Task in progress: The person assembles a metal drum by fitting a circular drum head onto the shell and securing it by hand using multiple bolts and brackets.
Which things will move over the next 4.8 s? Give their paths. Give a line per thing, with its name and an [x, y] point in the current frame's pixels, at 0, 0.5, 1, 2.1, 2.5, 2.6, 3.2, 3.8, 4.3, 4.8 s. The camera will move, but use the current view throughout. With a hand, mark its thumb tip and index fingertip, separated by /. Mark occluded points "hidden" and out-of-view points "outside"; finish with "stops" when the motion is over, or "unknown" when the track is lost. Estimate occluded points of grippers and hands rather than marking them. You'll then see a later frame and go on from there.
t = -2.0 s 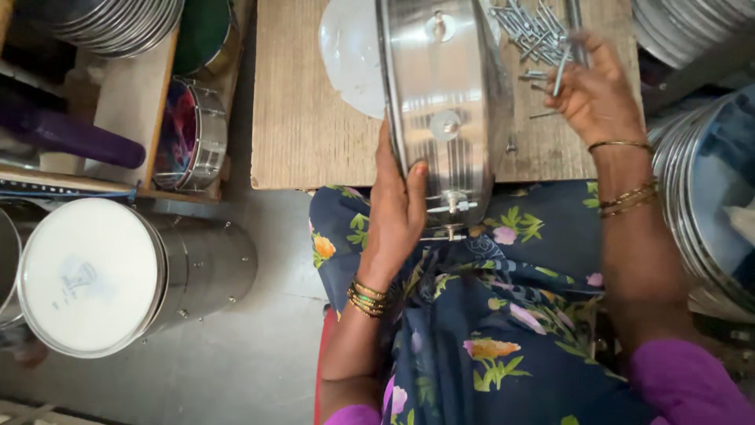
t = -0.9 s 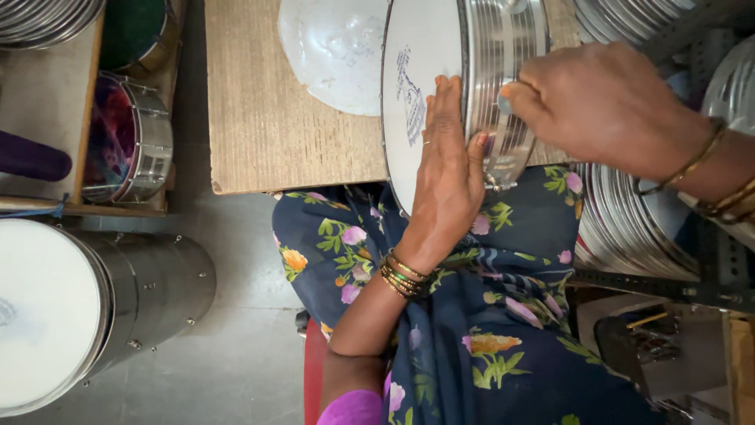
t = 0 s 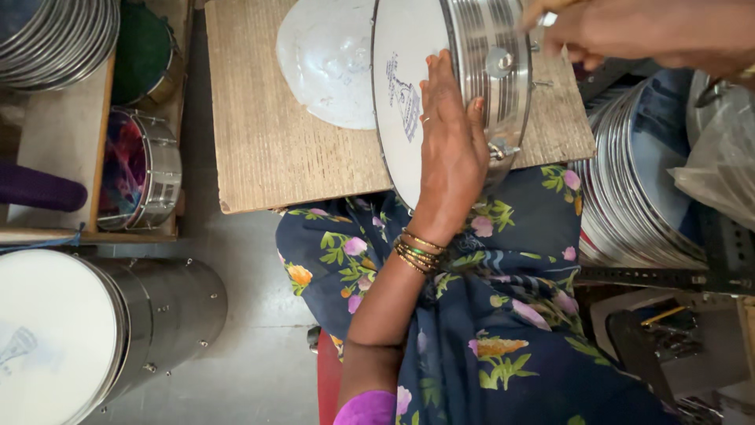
steel drum with white head: [452, 89] [452, 89] [452, 92] [453, 103] [459, 90] [454, 90] [429, 71] [434, 82] [447, 82] [441, 84]
metal tension hook bolt: [546, 20] [488, 43] [480, 53] [480, 67] [456, 69] [448, 71] [404, 84] [415, 105] [445, 110] [445, 112]
small metal sleeve nut: hidden hidden hidden hidden hidden hidden hidden hidden [524, 108] [491, 100]
left hand: [475, 103]/[443, 57] [469, 102]/[436, 55] [472, 103]/[438, 55] [463, 106]/[429, 56] [437, 110]/[401, 55] [429, 115]/[391, 61] [399, 124]/[355, 82] [406, 145]/[359, 102] [430, 150]/[386, 104] [431, 153]/[386, 108]
right hand: [539, 25]/[532, 38] [478, 31]/[474, 36] [458, 51]/[442, 21] unknown

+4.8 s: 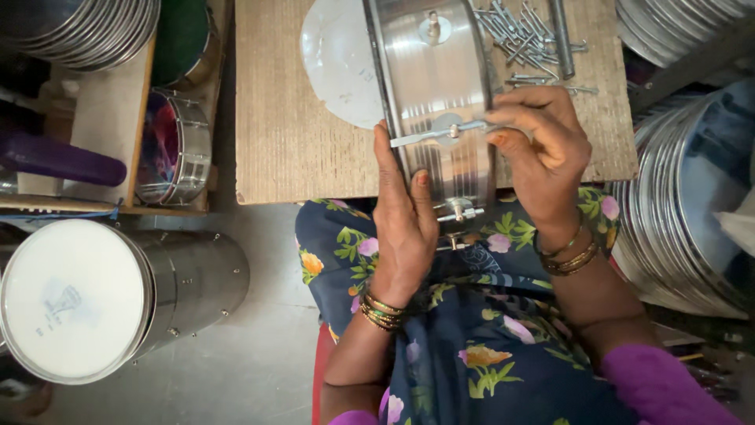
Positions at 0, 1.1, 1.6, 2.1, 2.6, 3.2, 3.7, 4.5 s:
steel drum with white head: [432, 106] [436, 112] [443, 113] [435, 114] [441, 117] [439, 118] [441, 120] [453, 125]
metal tension hook bolt: [434, 135] [436, 134] [444, 139] [433, 140] [439, 143] [437, 143] [439, 142] [450, 149]
small metal sleeve nut: [485, 125] [491, 126] [495, 129] [483, 130] [484, 138] [479, 137] [480, 138] [484, 147]
left hand: [418, 173]/[374, 127] [419, 171]/[377, 124] [424, 177]/[382, 130] [415, 176]/[373, 129] [419, 177]/[378, 131] [416, 177]/[374, 129] [416, 177]/[377, 129] [426, 182]/[393, 134]
right hand: [487, 131]/[492, 112] [479, 137]/[486, 114] [491, 134]/[488, 116] [475, 144]/[488, 113] [485, 144]/[489, 127] [480, 144]/[488, 124] [486, 137]/[486, 118] [493, 140]/[557, 62]

